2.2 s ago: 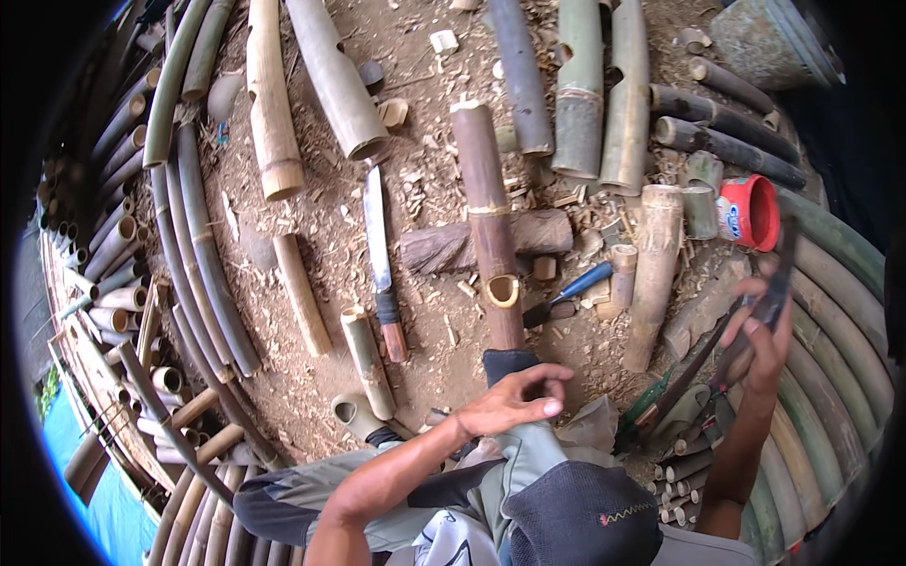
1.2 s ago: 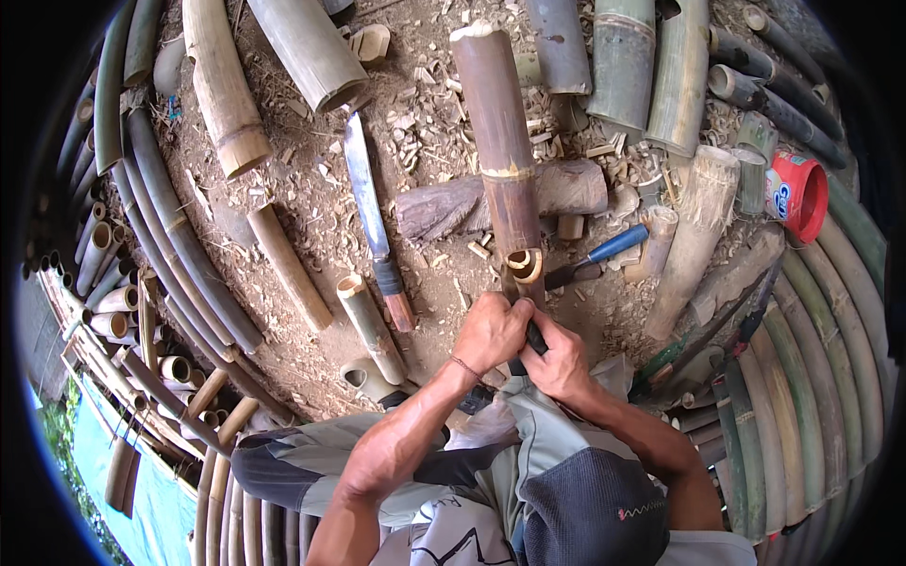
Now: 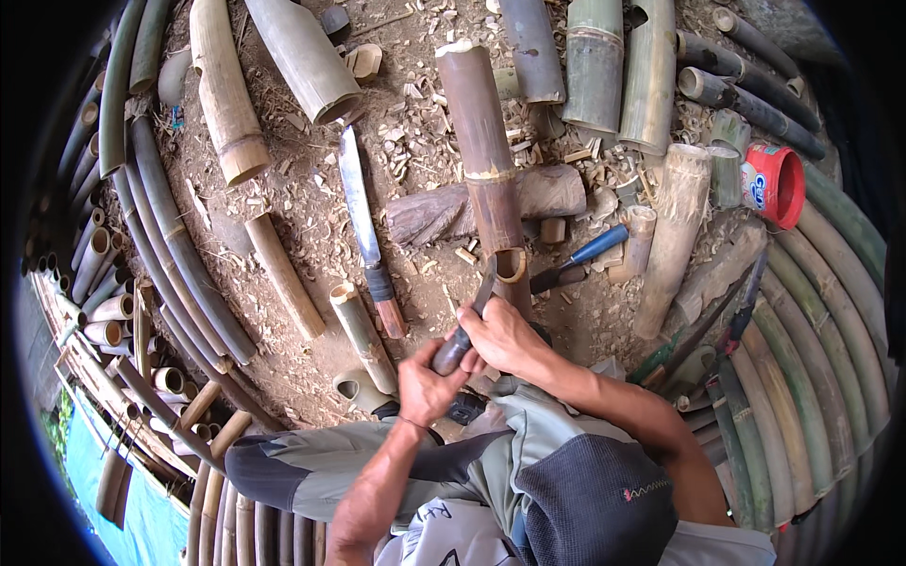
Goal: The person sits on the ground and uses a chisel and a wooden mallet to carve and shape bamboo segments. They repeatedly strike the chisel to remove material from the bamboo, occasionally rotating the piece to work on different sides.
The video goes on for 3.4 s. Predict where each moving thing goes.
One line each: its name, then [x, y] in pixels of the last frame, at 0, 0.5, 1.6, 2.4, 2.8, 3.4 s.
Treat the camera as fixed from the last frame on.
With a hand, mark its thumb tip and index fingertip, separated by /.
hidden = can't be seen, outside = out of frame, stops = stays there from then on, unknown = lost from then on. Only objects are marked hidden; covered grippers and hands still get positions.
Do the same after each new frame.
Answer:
curved carving knife with dark handle: [464, 331] hidden [500, 338] [495, 274] [488, 319] [565, 284]
left hand: [471, 360]/[456, 345] [509, 265]/[488, 275] [469, 382]/[463, 355] [461, 279]/[447, 272] [470, 364]/[435, 361] [552, 265]/[564, 296]
right hand: [459, 312]/[463, 338] [527, 259]/[500, 260] [500, 320]/[486, 325] [519, 257]/[494, 255] [485, 327]/[471, 324] [568, 301]/[566, 278]

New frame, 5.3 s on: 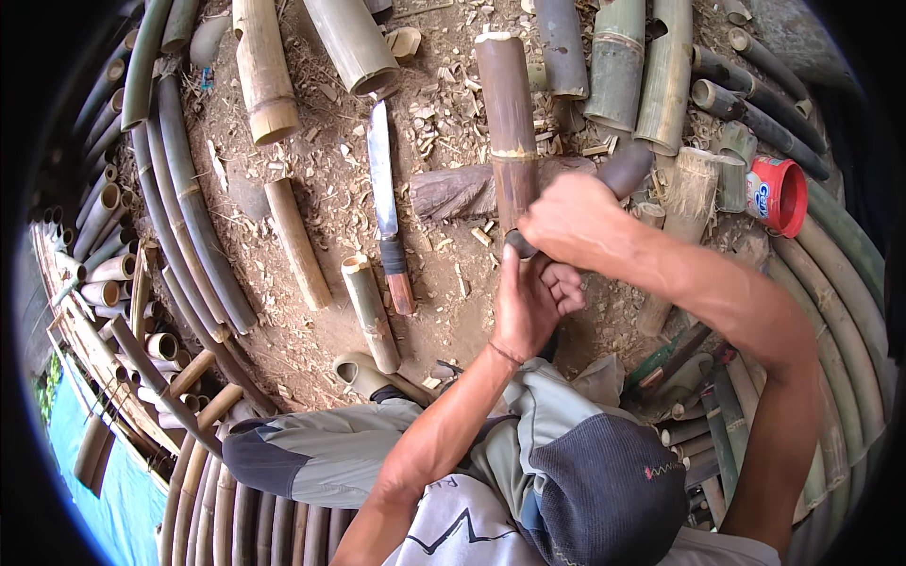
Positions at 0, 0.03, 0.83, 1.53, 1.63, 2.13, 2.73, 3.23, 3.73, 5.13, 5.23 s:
curved carving knife with dark handle: [573, 215] [568, 236] [479, 264] [478, 308] [496, 317] [530, 308] [505, 315] [533, 298] [483, 253] [557, 249] [574, 227]
left hand: [527, 252]/[564, 262] [536, 263]/[569, 272] [435, 274]/[427, 262] [437, 332]/[438, 315] [467, 352]/[464, 333] [505, 350]/[497, 332] [474, 357]/[469, 333] [538, 354]/[519, 324] [443, 249]/[437, 247] [534, 241]/[560, 235] [519, 234]/[547, 224]
right hand: [556, 247]/[563, 242] [561, 256]/[569, 251] [514, 243]/[481, 248] [498, 293]/[480, 296] [504, 298]/[492, 306] [525, 286]/[513, 294] [512, 296]/[499, 305] [531, 283]/[524, 304] [518, 248]/[494, 237] [568, 261]/[571, 259] [549, 251]/[557, 247]

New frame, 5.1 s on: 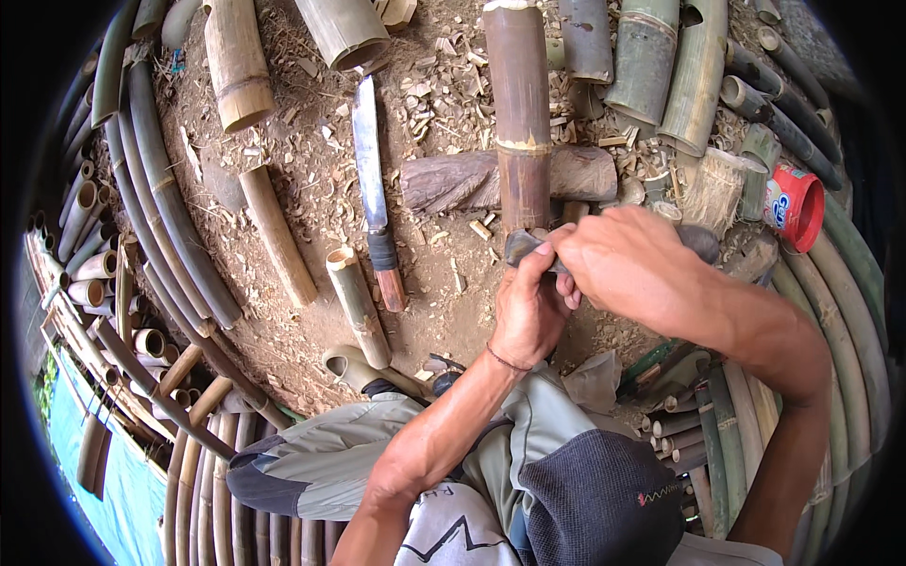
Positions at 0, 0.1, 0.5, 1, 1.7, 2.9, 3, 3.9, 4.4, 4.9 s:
curved carving knife with dark handle: [566, 255] [586, 231] [600, 283] [541, 311] [580, 297] [529, 308] [561, 302] [573, 312] [463, 283] hidden
left hand: [540, 243]/[570, 237] [524, 235]/[556, 224] [569, 261]/[597, 260] [536, 285]/[532, 321] [570, 265]/[592, 268] [532, 272]/[524, 287] [558, 270]/[560, 275] [543, 377]/[533, 319] [423, 311]/[414, 280] [546, 230]/[523, 237]
right hand: [578, 271]/[581, 267] [557, 258]/[566, 253] [608, 288]/[609, 280] [539, 330]/[539, 298] [595, 312]/[592, 278] [527, 325]/[534, 280] [560, 316]/[562, 275] [557, 300]/[550, 300] [481, 255]/[451, 270] [560, 245]/[540, 237]

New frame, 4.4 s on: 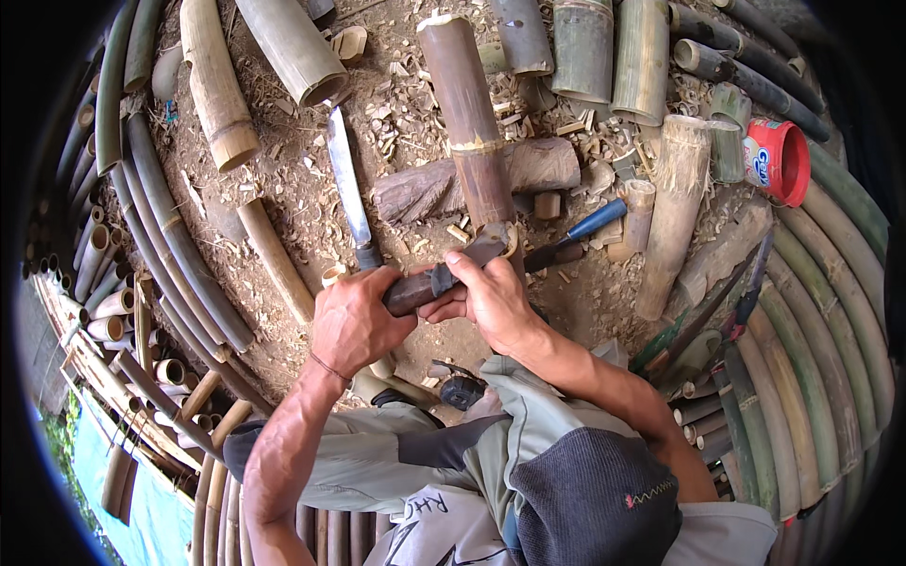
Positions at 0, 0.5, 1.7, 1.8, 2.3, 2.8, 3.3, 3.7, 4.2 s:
curved carving knife with dark handle: [439, 280] hidden [527, 290] [521, 302] [476, 313] [530, 294] [596, 309] [599, 348] [599, 348]
blue-handled chisel: [578, 232] [578, 232] [578, 232] [578, 232] [578, 232] [578, 232] [610, 209] [594, 205] [792, 318]
left hand: [407, 311]/[397, 283] [501, 218]/[477, 227] [536, 352]/[509, 330] [488, 352]/[479, 329] [445, 349]/[444, 324] [543, 351]/[520, 306] [593, 225]/[586, 210] [573, 218]/[568, 200] [646, 283]/[646, 233]
right hand: [453, 252]/[430, 270] [531, 235]/[505, 229] [517, 275]/[513, 283] [513, 287]/[501, 290] [491, 290]/[478, 302] [526, 274]/[522, 287] [583, 311]/[607, 307] [625, 265]/[640, 256] [794, 289]/[793, 276]

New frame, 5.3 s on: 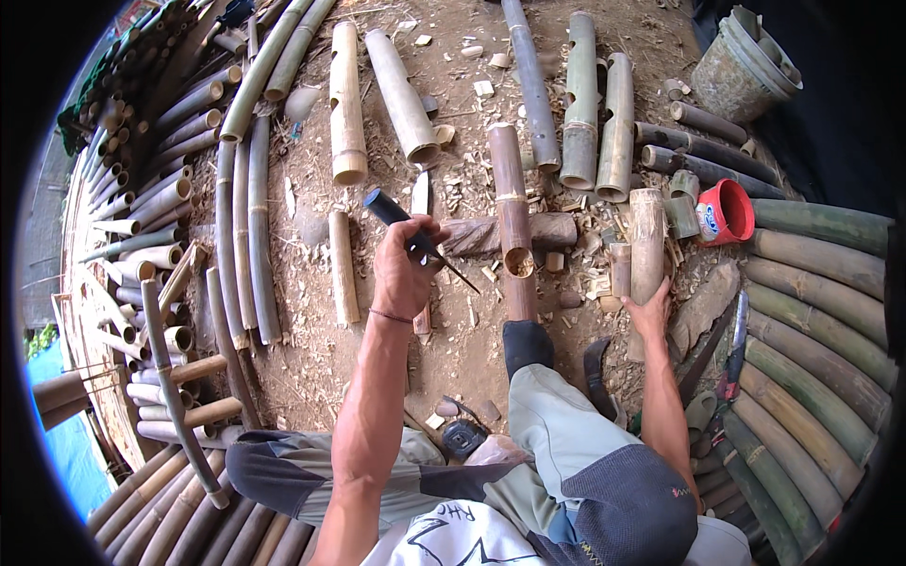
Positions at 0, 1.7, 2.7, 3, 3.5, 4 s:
blue-handled chisel: [416, 238] hidden [450, 283] [472, 274] hidden hidden
frayed wooden club mallet: [647, 252] [443, 232] [630, 232] [618, 235] [538, 242] [558, 236]
left hand: [416, 229]/[420, 217] [499, 256]/[499, 244] [469, 271]/[458, 264] [490, 276]/[486, 270] [504, 258]/[499, 244] [564, 271]/[564, 249]
right hand: [626, 293]/[669, 269] [573, 271]/[518, 207] [616, 309]/[659, 197] [614, 312]/[651, 191] [606, 276]/[550, 216] [615, 314]/[631, 226]

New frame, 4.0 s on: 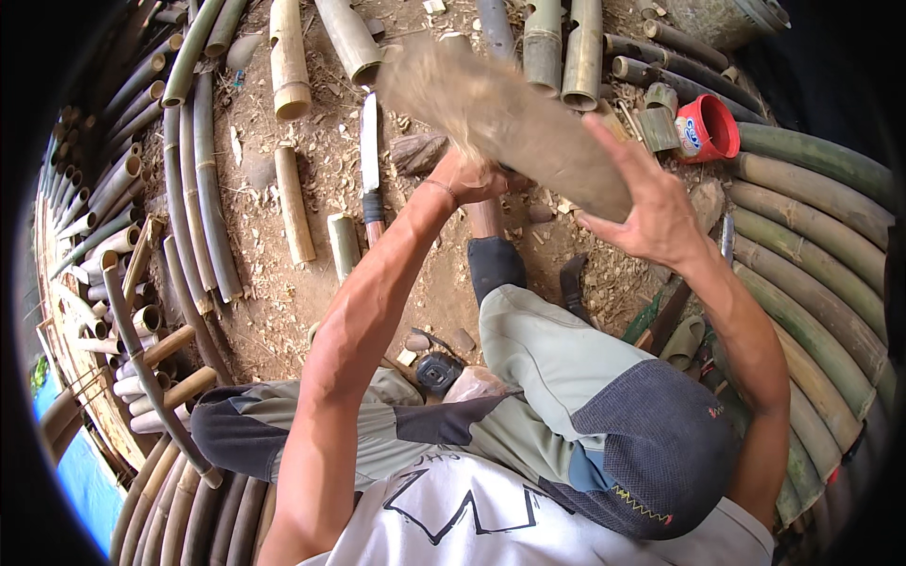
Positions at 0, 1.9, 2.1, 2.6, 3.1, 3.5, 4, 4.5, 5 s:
blue-handled chisel: hidden [516, 143] [485, 154] [482, 171] [478, 188] [500, 130] [481, 129] [414, 165] [436, 150]
frayed wooden club mallet: [517, 130] [677, 195] [583, 166] [487, 164] [507, 97] [673, 156] [583, 107] [449, 121] [502, 53]
left hand: [530, 178]/[528, 155] [522, 161]/[530, 130] [497, 164]/[508, 140] [441, 179]/[449, 165] [487, 184]/[490, 165] [521, 149]/[509, 120] [501, 146]/[491, 127] [447, 164]/[440, 145] [477, 125]/[491, 112]
right hand: [591, 218]/[602, 113] [657, 252]/[696, 189] [587, 245]/[637, 166] [546, 230]/[564, 143] [548, 198]/[581, 90] [649, 199]/[700, 106] [584, 191]/[634, 102] [487, 174]/[437, 82] [520, 172]/[564, 44]

